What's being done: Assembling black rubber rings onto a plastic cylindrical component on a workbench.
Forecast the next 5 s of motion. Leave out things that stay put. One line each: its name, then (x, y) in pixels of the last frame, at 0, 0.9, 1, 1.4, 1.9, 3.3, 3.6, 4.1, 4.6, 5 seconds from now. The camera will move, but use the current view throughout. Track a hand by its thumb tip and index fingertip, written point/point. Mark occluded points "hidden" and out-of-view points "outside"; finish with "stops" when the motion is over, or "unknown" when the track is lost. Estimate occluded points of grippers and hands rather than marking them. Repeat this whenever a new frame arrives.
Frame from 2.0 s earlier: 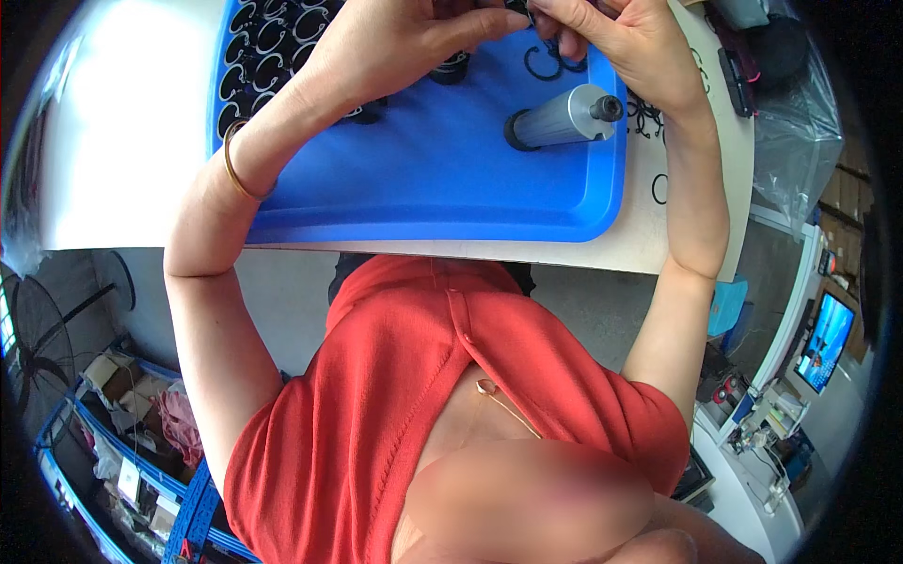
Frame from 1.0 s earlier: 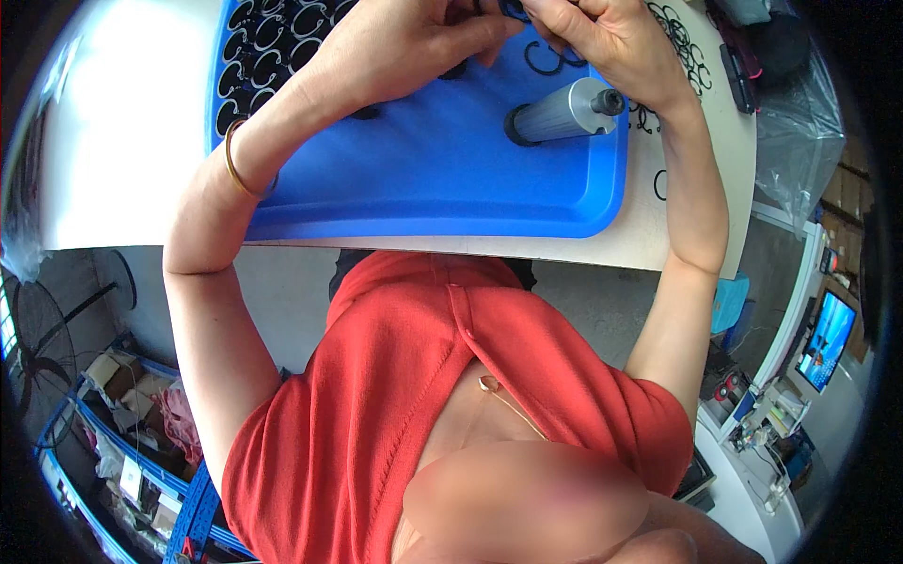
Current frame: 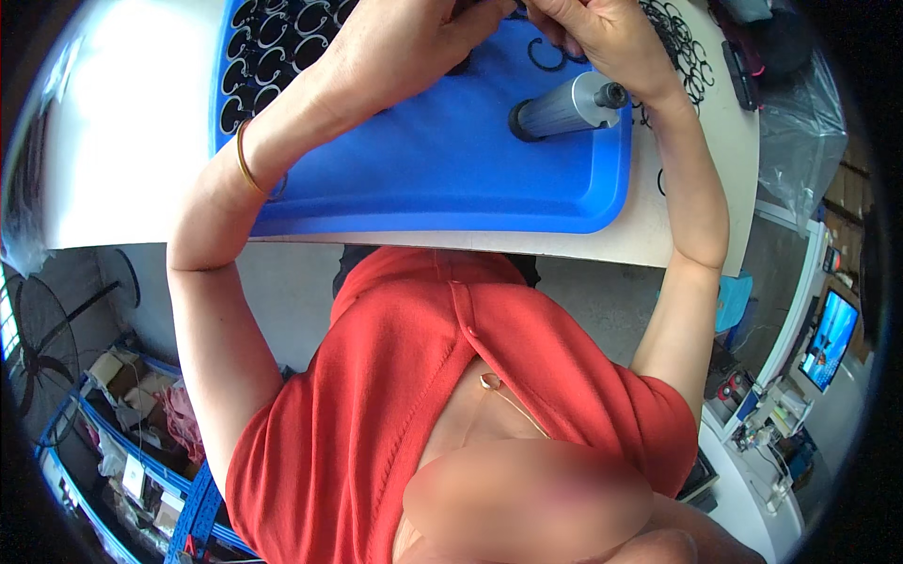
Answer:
black C-shaped ring: (518, 7) (563, 45) (592, 78) (590, 96) (583, 97) hidden hidden hidden hidden hidden
left hand: (491, 12)/outside (550, 116)/outside (556, 152)/outside (568, 145)/outside (555, 142)/(608, 2) outside outside outside outside outside
right hand: outside/(530, 18) outside outside outside outside outside outside (572, 48)/(569, 29) (584, 50)/(579, 38) (587, 51)/(586, 28)

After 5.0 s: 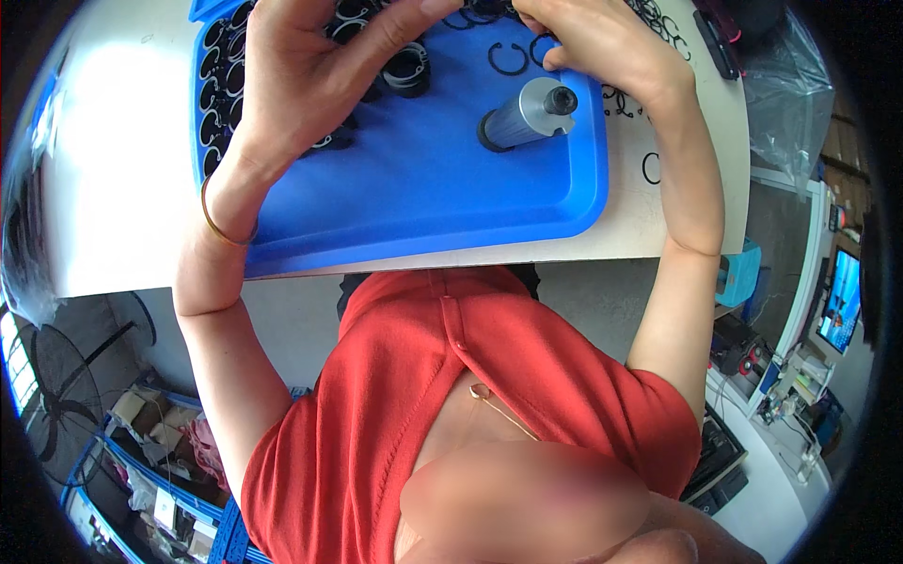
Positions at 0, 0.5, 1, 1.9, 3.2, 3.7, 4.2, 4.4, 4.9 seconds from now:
black C-shaped ring: hidden (502, 23) (485, 26) (513, 48) (542, 105) hidden hidden hidden hidden
black C-shaped ring: hidden hidden hidden hidden hidden hidden (494, 12) (487, 8) (476, 9)
left hand: (430, 12)/outside (458, 41)/(460, 26) (458, 28)/(460, 45) (456, 37)/(476, 17) (504, 143)/(565, 3) (509, 140)/(564, 4) (457, 20)/(453, 13) (450, 9)/(447, 23) (438, 11)/(444, 7)
right hand: (551, 45)/(545, 22) (512, 6)/outside outside (497, 24)/(494, 39) outside outside outside outside outside

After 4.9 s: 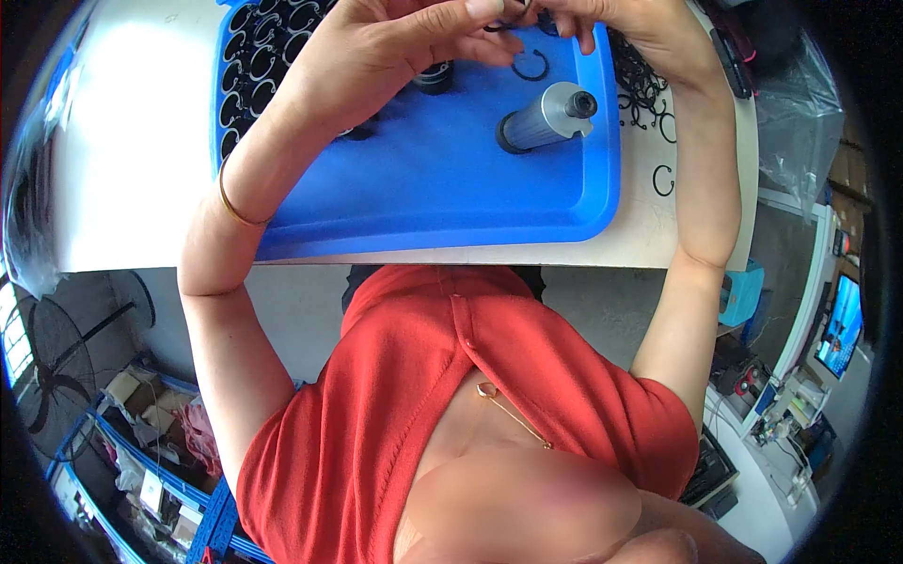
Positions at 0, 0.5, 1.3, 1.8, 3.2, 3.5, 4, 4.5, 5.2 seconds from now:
black C-shaped ring: (508, 13) (564, 99) (571, 108) (567, 105) hidden hidden hidden hidden hidden
black C-shaped ring: (529, 65) hidden hidden hidden (530, 33) (519, 29) (540, 59) (565, 101) (556, 104)
left hand: (473, 11)/(478, 8) (522, 139)/(562, 12) (535, 141)/(617, 28) (526, 137)/(604, 26) (480, 22)/(485, 43) (486, 28)/(486, 23) (505, 58)/outside (537, 145)/(563, 6) (527, 146)/(563, 28)
right hand: (538, 2)/outside (527, 65)/(523, 43) (524, 58)/(533, 45) (528, 58)/(530, 46) outside/(551, 4) (533, 14)/(540, 24) outside outside outside

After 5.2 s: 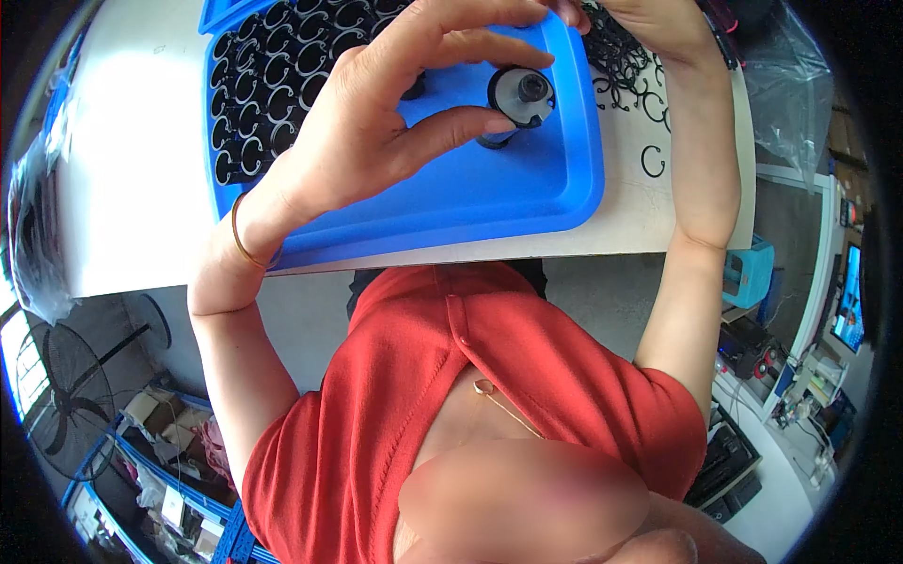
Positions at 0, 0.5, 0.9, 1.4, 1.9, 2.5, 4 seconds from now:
left hand: (491, 141)/(510, 18) outside outside outside outside outside (381, 10)/outside
right hand: outside outside outside (488, 7)/outside (474, 9)/outside (510, 44)/(499, 27) (533, 69)/(536, 38)

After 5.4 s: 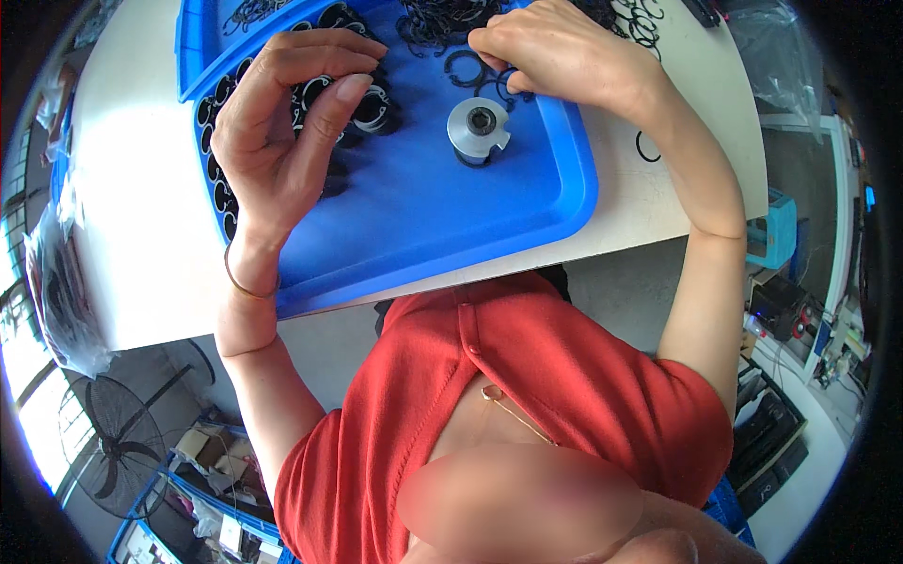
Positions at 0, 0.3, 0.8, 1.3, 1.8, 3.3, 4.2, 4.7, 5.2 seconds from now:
black C-shaped ring: hidden hidden hidden hidden (458, 69) (437, 25) (406, 44) (479, 127) (479, 120)
left hand: (361, 80)/(360, 63) (356, 78)/(365, 63) (373, 78)/(374, 67) (367, 74)/(379, 55) (415, 74)/(425, 34) (382, 49)/(382, 41) (418, 84)/outside (458, 165)/(433, 9) (452, 158)/(461, 27)
right hand: (514, 72)/(515, 57) (514, 77)/(518, 62) (515, 86)/(519, 79) (501, 67)/(493, 50) (479, 60)/(465, 35) (444, 26)/(431, 37) (426, 19)/(434, 33) (429, 4)/(433, 26) (424, 11)/(431, 33)

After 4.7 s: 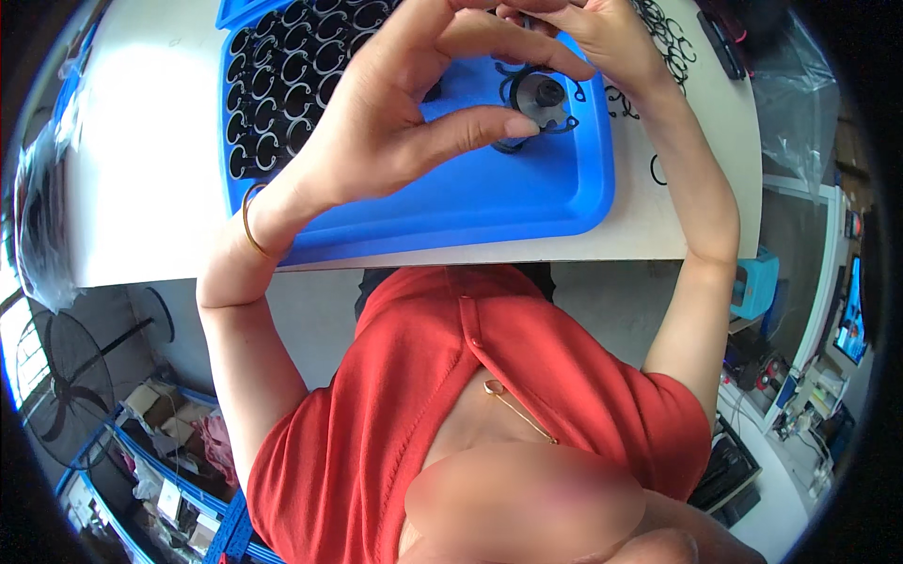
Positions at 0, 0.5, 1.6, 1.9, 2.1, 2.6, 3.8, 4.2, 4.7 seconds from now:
black C-shaped ring: hidden hidden hidden hidden hidden (488, 19) (517, 72) (538, 102) (534, 101)
left hand: (513, 133)/outside (499, 131)/(543, 16) (503, 140)/(547, 11) (508, 145)/(551, 14) (497, 93)/outside (459, 30)/outside (498, 128)/outside (523, 145)/(546, 20) (514, 150)/(539, 20)
right hand: outside/(498, 14) outside/(495, 20) (495, 6)/(490, 21) (494, 7)/(491, 22) (506, 6)/(494, 8) (501, 11)/outside (514, 68)/(523, 45) (518, 66)/(524, 44) (511, 62)/(512, 35)

